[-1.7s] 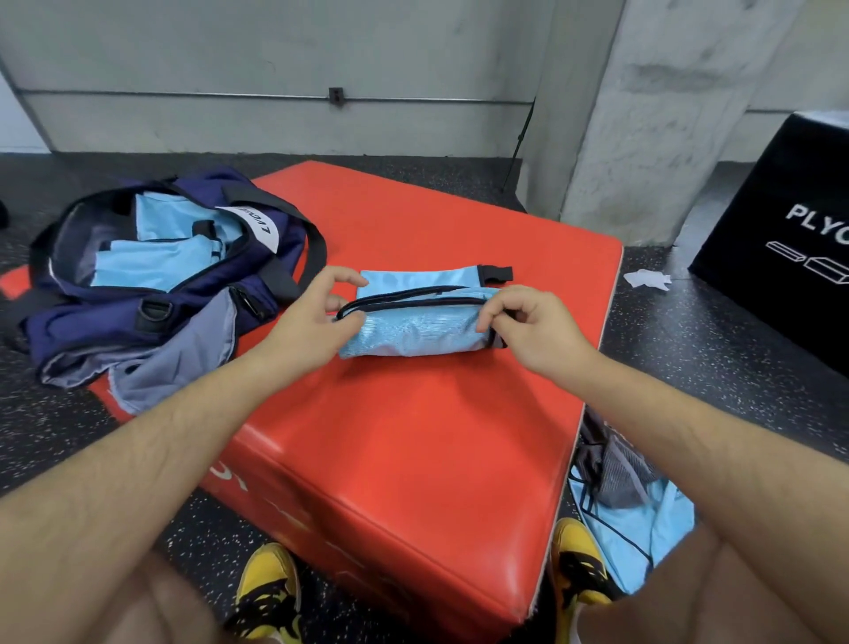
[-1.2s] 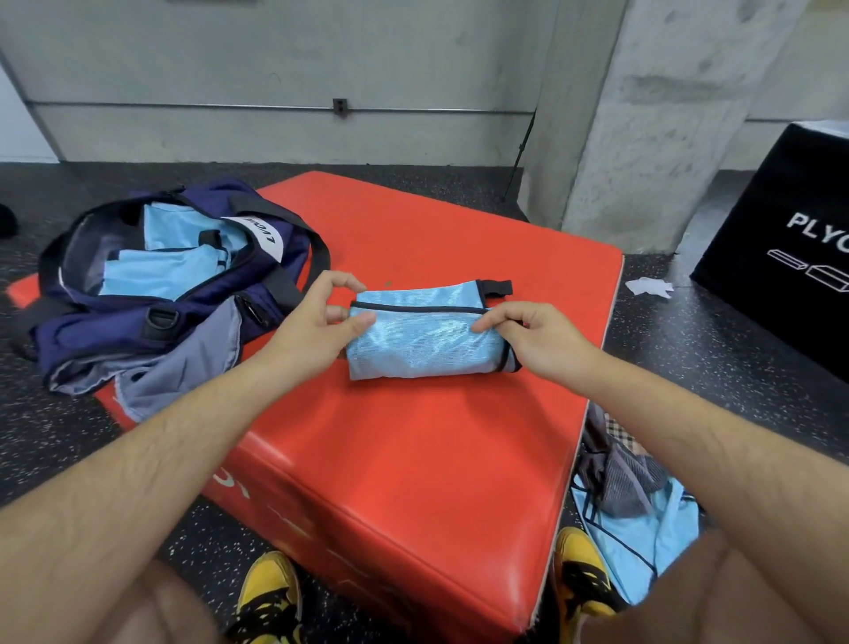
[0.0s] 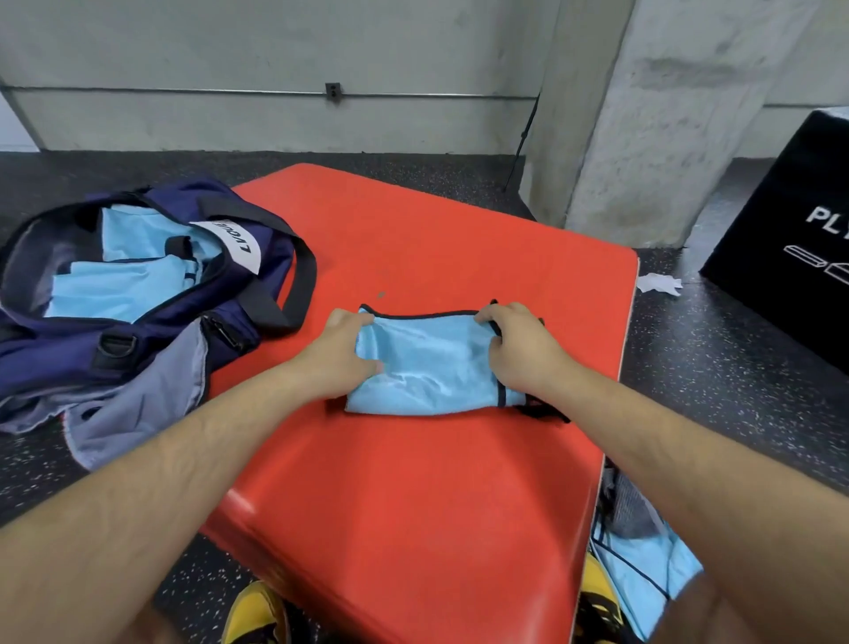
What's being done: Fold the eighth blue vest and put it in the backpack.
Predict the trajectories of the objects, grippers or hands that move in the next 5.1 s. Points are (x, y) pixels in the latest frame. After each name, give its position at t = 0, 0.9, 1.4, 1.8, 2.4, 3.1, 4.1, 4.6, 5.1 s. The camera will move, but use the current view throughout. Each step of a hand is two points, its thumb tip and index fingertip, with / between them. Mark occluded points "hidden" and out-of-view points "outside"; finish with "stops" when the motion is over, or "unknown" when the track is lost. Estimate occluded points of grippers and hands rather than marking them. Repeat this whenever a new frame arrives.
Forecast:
light blue vest with black trim: (431, 364) (436, 370) (450, 380) (455, 380) (451, 379) (461, 353) (466, 374) (464, 374) (443, 411)
left hand: (383, 364)/(371, 315) (434, 361)/(442, 320) (440, 355)/(425, 345) (439, 378)/(437, 331) (450, 451)/(454, 402) (427, 382)/(436, 325) (462, 373)/(462, 331) (414, 354)/(427, 329) (391, 386)/(411, 376)
right hand: (502, 341)/(477, 320) (444, 358)/(454, 329) (468, 357)/(445, 325) (458, 378)/(460, 339) (473, 444)/(457, 373) (500, 356)/(502, 319) (475, 366)/(472, 331) (497, 372)/(491, 343) (493, 401)/(485, 389)

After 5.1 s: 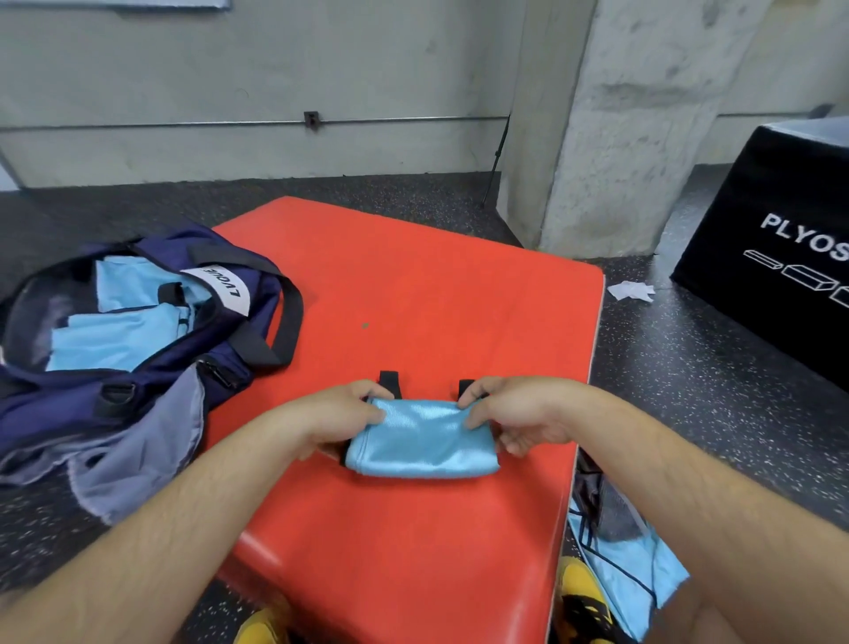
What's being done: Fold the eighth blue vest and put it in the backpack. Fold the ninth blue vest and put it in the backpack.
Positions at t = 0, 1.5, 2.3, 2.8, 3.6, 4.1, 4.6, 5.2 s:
light blue vest with black trim: (423, 437) (71, 273) (146, 288) (166, 288) (142, 285) stops
light blue vest with black trim: (634, 564) (634, 564) (634, 564) (634, 564) (634, 564) (634, 564) (677, 562) (659, 571)
left hand: (376, 415)/(395, 404) outside/(8, 225) (125, 293)/(134, 285) (154, 290)/(153, 267) (382, 260)/(381, 257) (717, 417)/(701, 411) (694, 554)/(689, 545) (656, 549)/(658, 539)
right hand: (470, 423)/(463, 412) (120, 275)/(98, 247) (150, 283)/(156, 282) (161, 291)/(170, 263) (404, 276)/(400, 264) (721, 430)/(725, 428) (718, 578)/(712, 567) (683, 561)/(676, 558)

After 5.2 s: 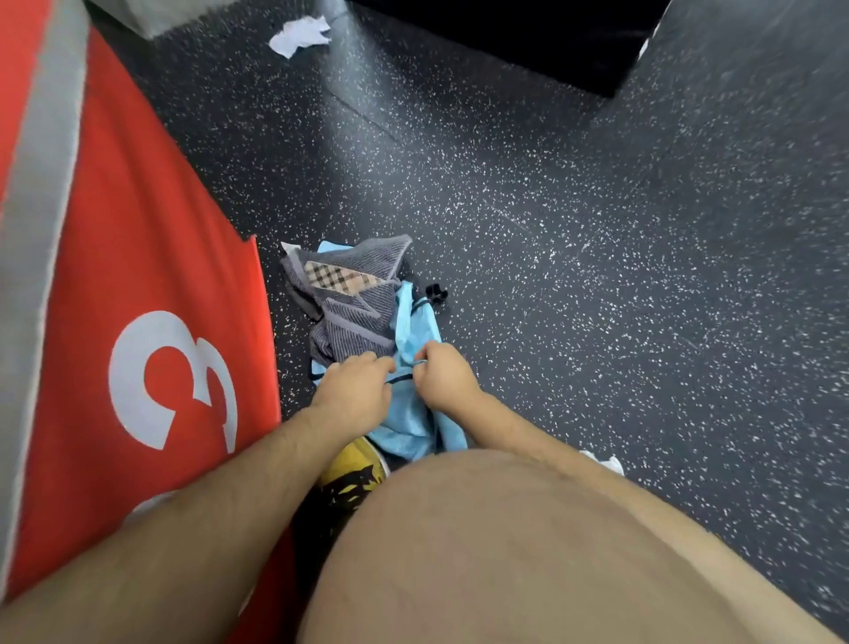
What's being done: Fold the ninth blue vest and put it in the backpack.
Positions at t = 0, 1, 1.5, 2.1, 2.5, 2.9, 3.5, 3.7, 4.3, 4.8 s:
light blue vest with black trim: (413, 385) hidden hidden outside hidden hidden hidden hidden hidden hidden

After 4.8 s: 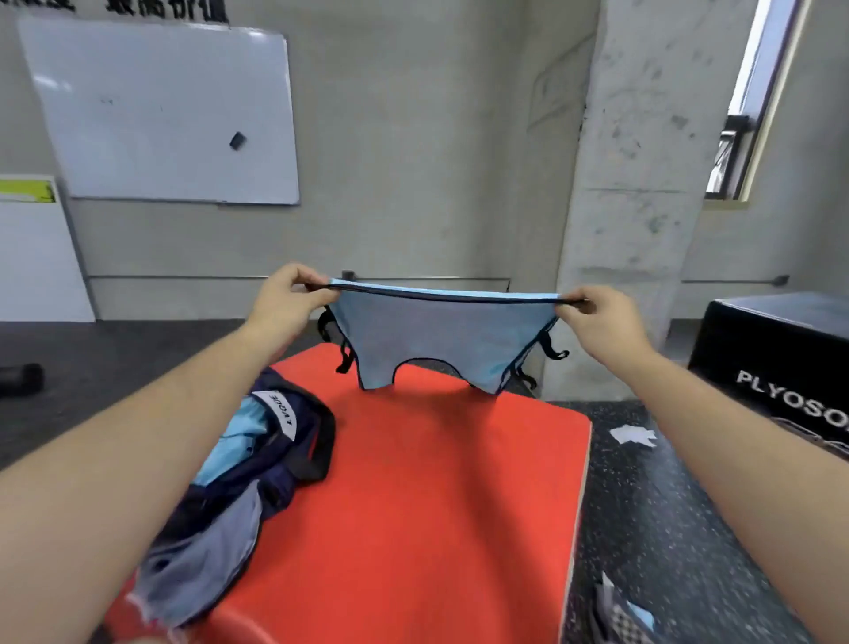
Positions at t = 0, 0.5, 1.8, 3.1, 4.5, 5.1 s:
light blue vest with black trim: (435, 332) (442, 492) (434, 511) (431, 514) (444, 499) (447, 510)
left hand: (335, 295)/(325, 286) (339, 586)/(335, 571) (422, 569)/(407, 528) (493, 564)/(482, 524) (340, 578)/(348, 569) (342, 505)/(325, 516)
right hand: (558, 307)/(557, 306) (554, 575)/(550, 563) (434, 574)/(445, 533) (504, 558)/(511, 523) (571, 574)/(555, 563) (594, 508)/(598, 513)

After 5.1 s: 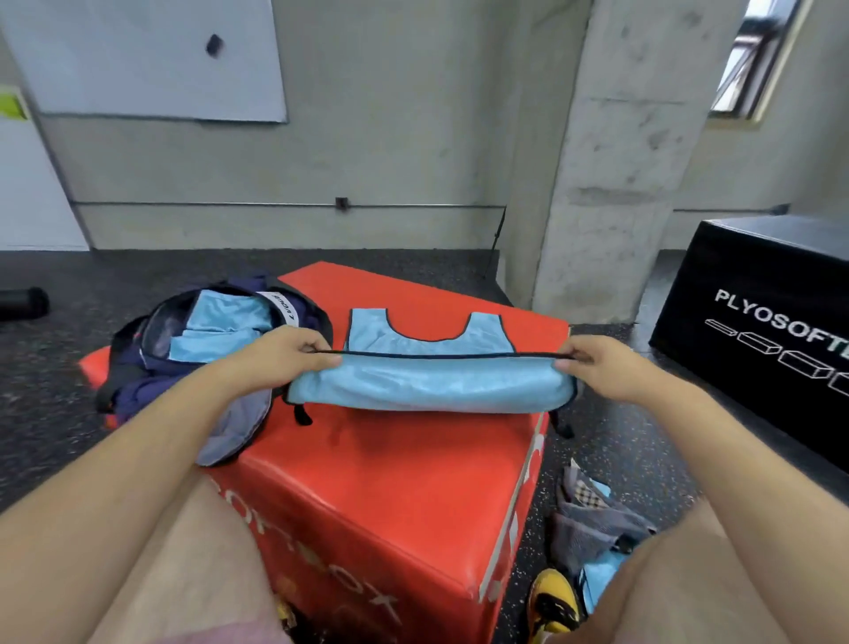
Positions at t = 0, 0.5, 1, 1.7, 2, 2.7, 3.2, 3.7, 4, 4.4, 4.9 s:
light blue vest with black trim: (430, 365) (427, 400) (423, 406) (423, 400) (420, 364) (424, 263) (430, 307) (424, 271) (421, 351) (422, 353) (425, 372)
left hand: (341, 359)/(327, 367) (343, 334)/(341, 336) (342, 342)/(343, 346) (341, 335)/(348, 331) (337, 296)/(340, 297) (298, 196)/(329, 202) (321, 230)/(343, 226) (330, 268)/(339, 247) (347, 398)/(353, 389) (384, 375)/(378, 358) (412, 381)/(399, 357)
right hand: (555, 366)/(558, 369) (535, 341)/(539, 344) (499, 343)/(498, 345) (486, 334)/(489, 330) (494, 306)/(491, 306) (560, 201)/(526, 206) (548, 229)/(519, 228) (519, 274)/(506, 256) (506, 394)/(496, 390) (472, 376)/(485, 355) (459, 374)/(469, 363)

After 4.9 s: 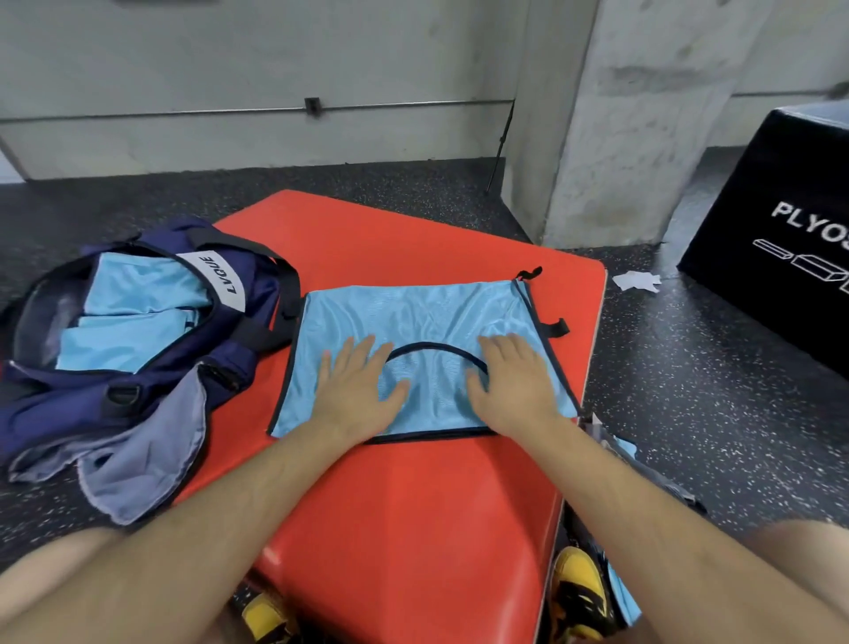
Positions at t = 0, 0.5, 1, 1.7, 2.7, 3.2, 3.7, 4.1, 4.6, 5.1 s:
light blue vest with black trim: (424, 361) (449, 381) (456, 379) (449, 380) (457, 382) (460, 384) (441, 385) (432, 392) (427, 393) (444, 381)
left hand: (407, 377)/(388, 339) (447, 390)/(431, 355) (314, 342)/(316, 339) (316, 338)/(300, 330) (300, 310)/(309, 306) (346, 320)/(353, 316) (367, 324)/(365, 301) (398, 331)/(390, 306) (477, 332)/(475, 305) (505, 321)/(502, 295)
right hand: (472, 366)/(484, 343) (477, 395)/(485, 358) (339, 345)/(343, 315) (339, 348)/(341, 328) (335, 340)/(342, 307) (337, 363)/(345, 315) (378, 333)/(384, 309) (474, 324)/(484, 302) (500, 317)/(508, 298) (510, 315)/(513, 305)

